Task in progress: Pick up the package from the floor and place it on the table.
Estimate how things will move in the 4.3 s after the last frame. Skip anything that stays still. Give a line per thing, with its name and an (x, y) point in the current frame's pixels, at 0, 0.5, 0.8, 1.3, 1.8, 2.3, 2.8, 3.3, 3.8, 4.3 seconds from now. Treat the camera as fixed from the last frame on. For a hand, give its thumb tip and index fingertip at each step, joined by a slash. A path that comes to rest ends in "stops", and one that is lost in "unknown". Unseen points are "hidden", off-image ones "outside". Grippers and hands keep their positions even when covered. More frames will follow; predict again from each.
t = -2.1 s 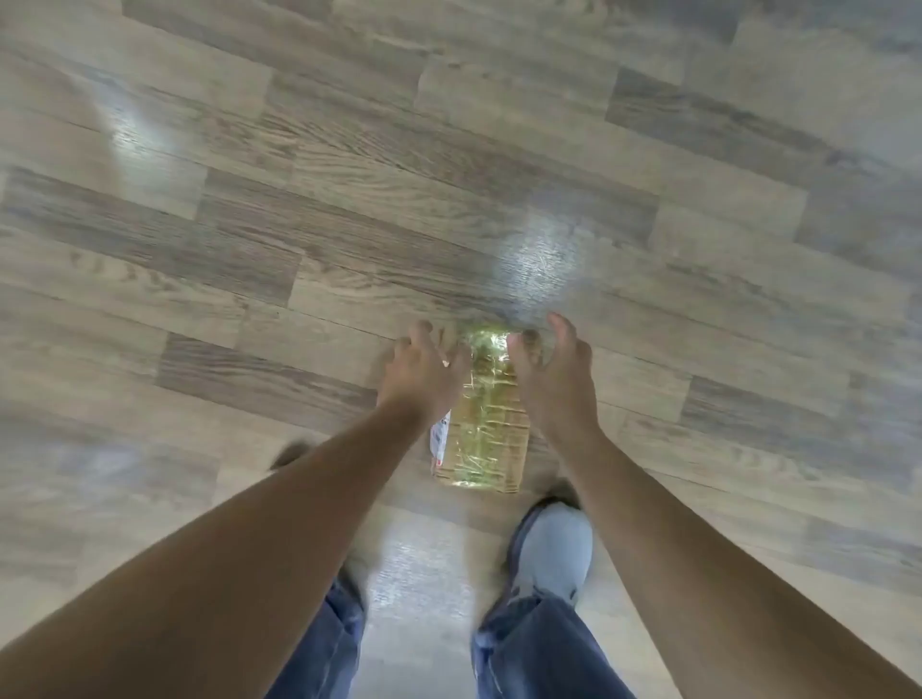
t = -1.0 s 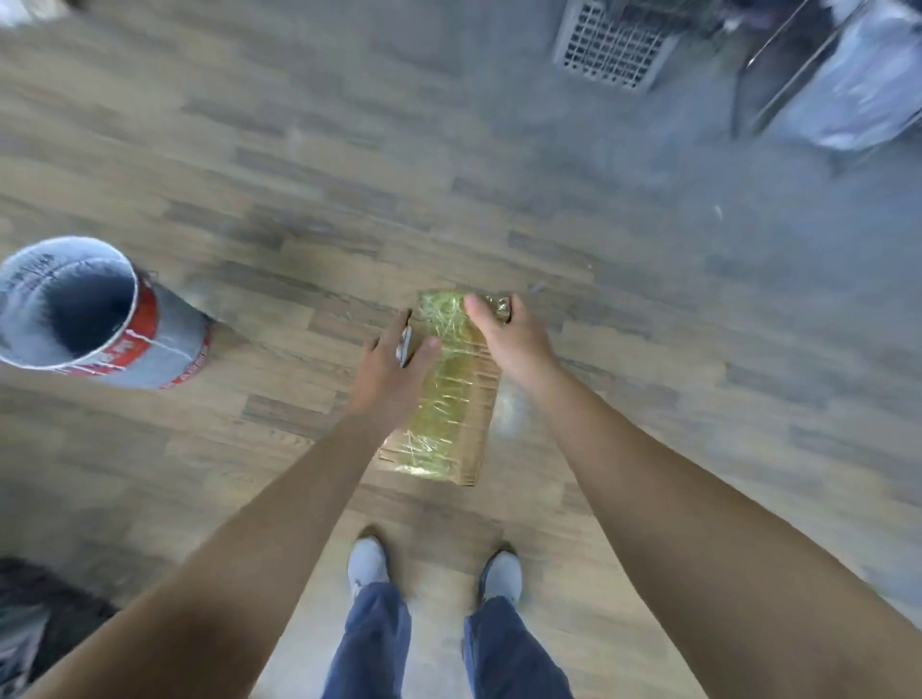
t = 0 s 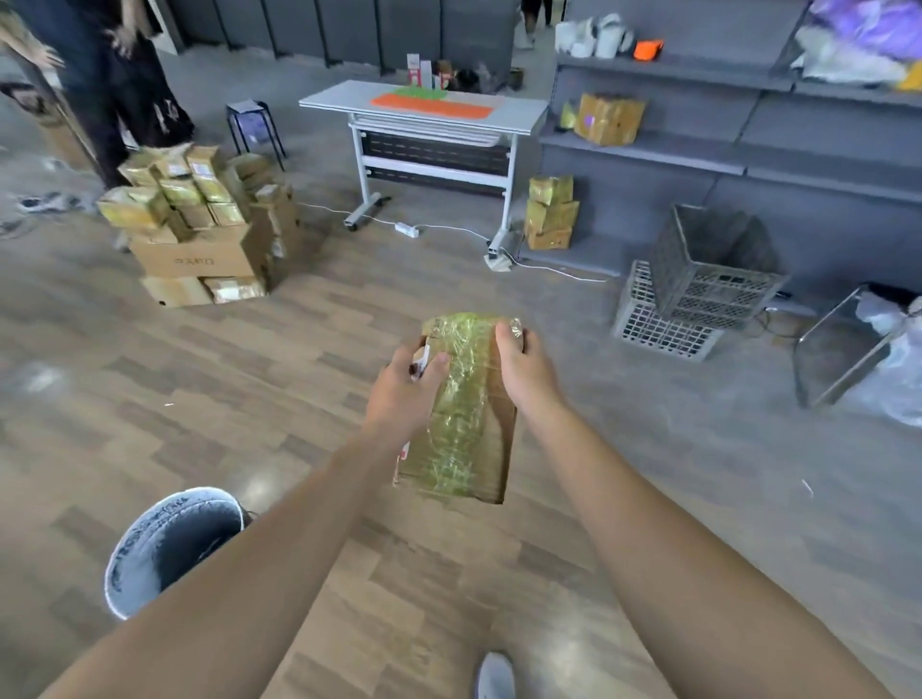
flat cardboard package with yellow tape stripe: (461, 409) (424, 259) (376, 199) (334, 153) (281, 131) (195, 117) (190, 143) (206, 196) (213, 229) (200, 214)
left hand: (441, 351)/(424, 337) (401, 231)/(389, 241) (363, 184)/(359, 195) (327, 134)/(318, 135) (271, 110)/(269, 120) (164, 100)/(163, 118) (162, 125)/(160, 137) (179, 182)/(179, 186) (186, 213)/(187, 218) (176, 196)/(177, 195)
right hand: (505, 321)/(507, 331) (441, 196)/(445, 214) (397, 146)/(404, 162) (337, 109)/(342, 122) (268, 90)/(275, 106) (203, 83)/(214, 97) (203, 119)/(218, 137) (220, 172)/(230, 186) (221, 211)/(234, 220) (199, 200)/(211, 203)

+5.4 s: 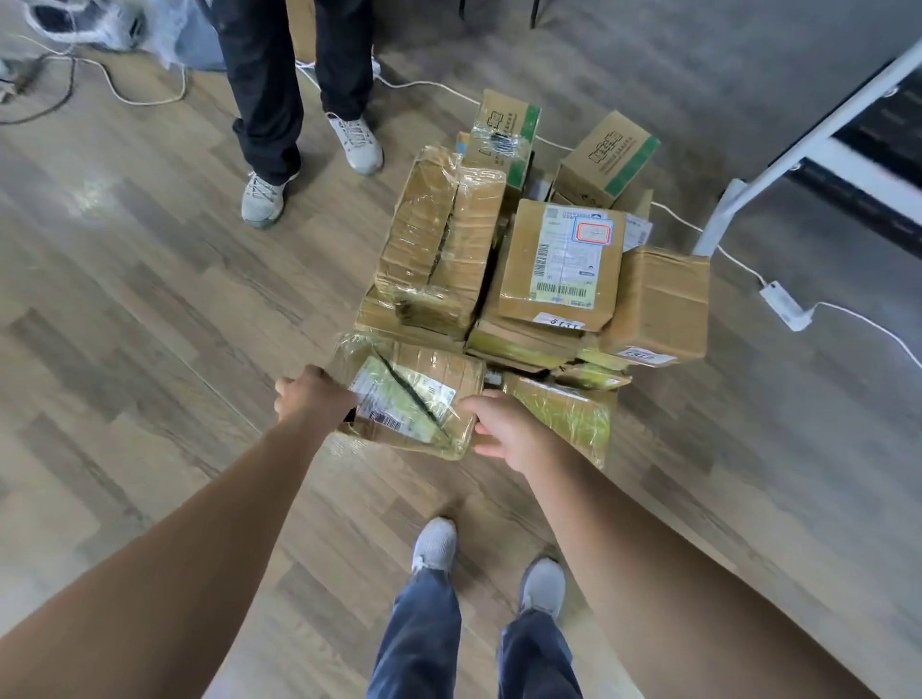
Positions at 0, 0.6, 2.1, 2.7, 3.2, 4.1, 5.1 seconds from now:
taped box with slit label and hole: (406, 395) (506, 358) outside outside outside outside outside
left hand: (344, 402)/(322, 386) (459, 317)/(414, 310) outside outside outside outside outside
right hand: (460, 404)/(471, 396) (617, 308)/(642, 332) outside outside outside outside outside

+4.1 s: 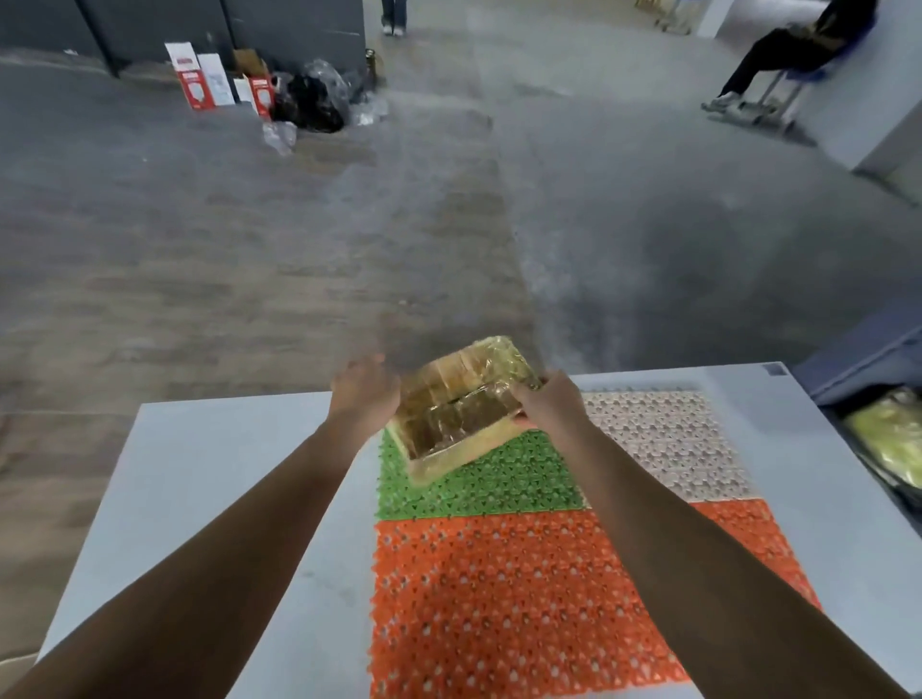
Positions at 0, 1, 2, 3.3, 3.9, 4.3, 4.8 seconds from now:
taped box with slit label and hole: (461, 408) (456, 396) (455, 383) stops
left hand: (391, 373)/(386, 364) (387, 403)/(387, 395) outside unknown
right hand: (508, 386)/(532, 382) (510, 398)/(536, 391) outside unknown

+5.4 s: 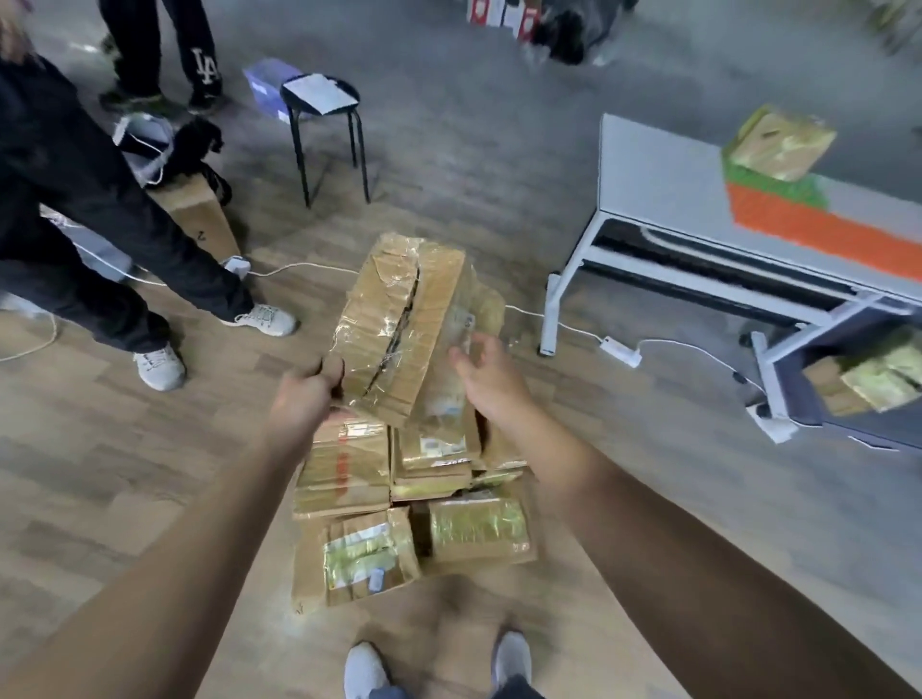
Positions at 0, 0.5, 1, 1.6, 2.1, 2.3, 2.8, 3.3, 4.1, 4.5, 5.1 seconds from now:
large crumpled brown box with split seam: (406, 329) (672, 336) (818, 326) (869, 234) (861, 207) (846, 194) (801, 172) (781, 186) (766, 191) stops
left hand: (341, 361)/(348, 374) (613, 340)/(614, 336) (814, 325)/(791, 334) (872, 200)/(844, 238) (882, 163)/(870, 171) (858, 151)/(864, 156) (819, 140)/(833, 138) (798, 122)/(774, 114) (780, 126)/(771, 113) (777, 124)/(769, 114) (776, 123)/(754, 115)
right hand: (453, 345)/(468, 333) (740, 344)/(745, 350) (890, 327)/(883, 340) outside (917, 178)/(910, 187) (907, 163)/(897, 173) (855, 145)/(848, 155) (838, 132)/(839, 136) (832, 142)/(844, 125) (817, 134)/(839, 128) (824, 132)/(838, 125)

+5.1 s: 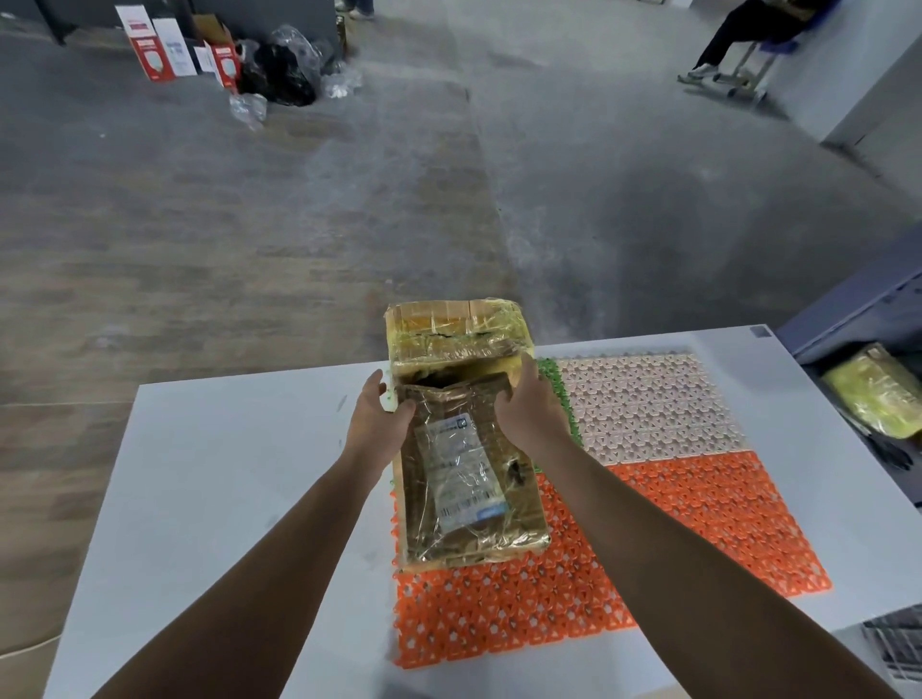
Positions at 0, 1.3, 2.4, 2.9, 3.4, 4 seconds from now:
large crumpled brown box with split seam: (468, 473) (446, 477) stops
left hand: (410, 399)/(378, 370) (375, 464)/(370, 444) unknown
right hand: (504, 388)/(530, 352) (478, 444)/(481, 423) unknown

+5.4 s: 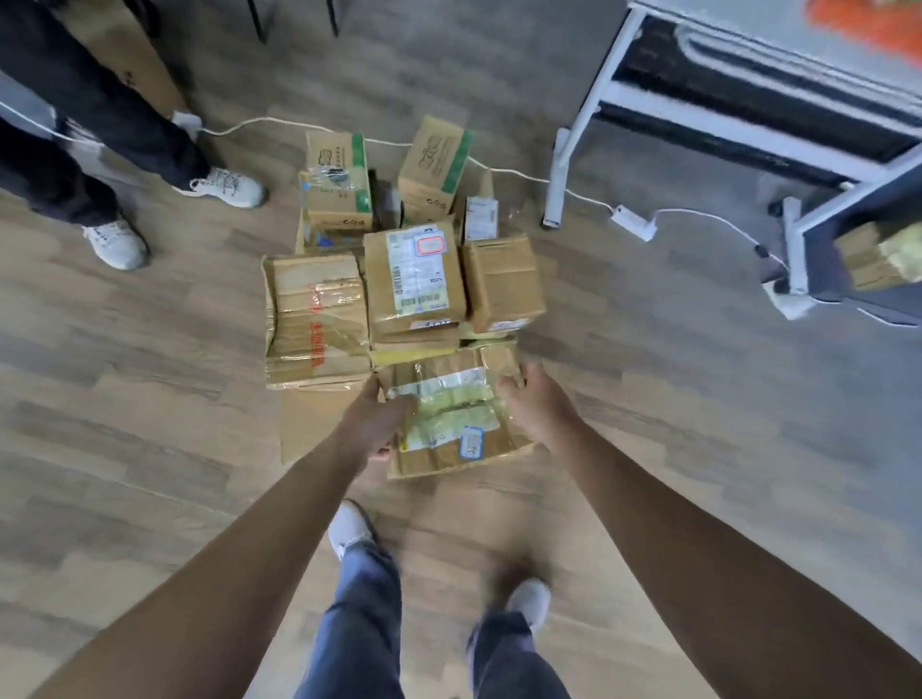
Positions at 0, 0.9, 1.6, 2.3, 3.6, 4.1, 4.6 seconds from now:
small dented box with blue sticker: (454, 411) outside outside outside outside outside outside
left hand: (413, 394)/(399, 381) outside/(895, 280) outside outside outside outside outside
right hand: (502, 374)/(510, 378) outside outside outside outside outside outside

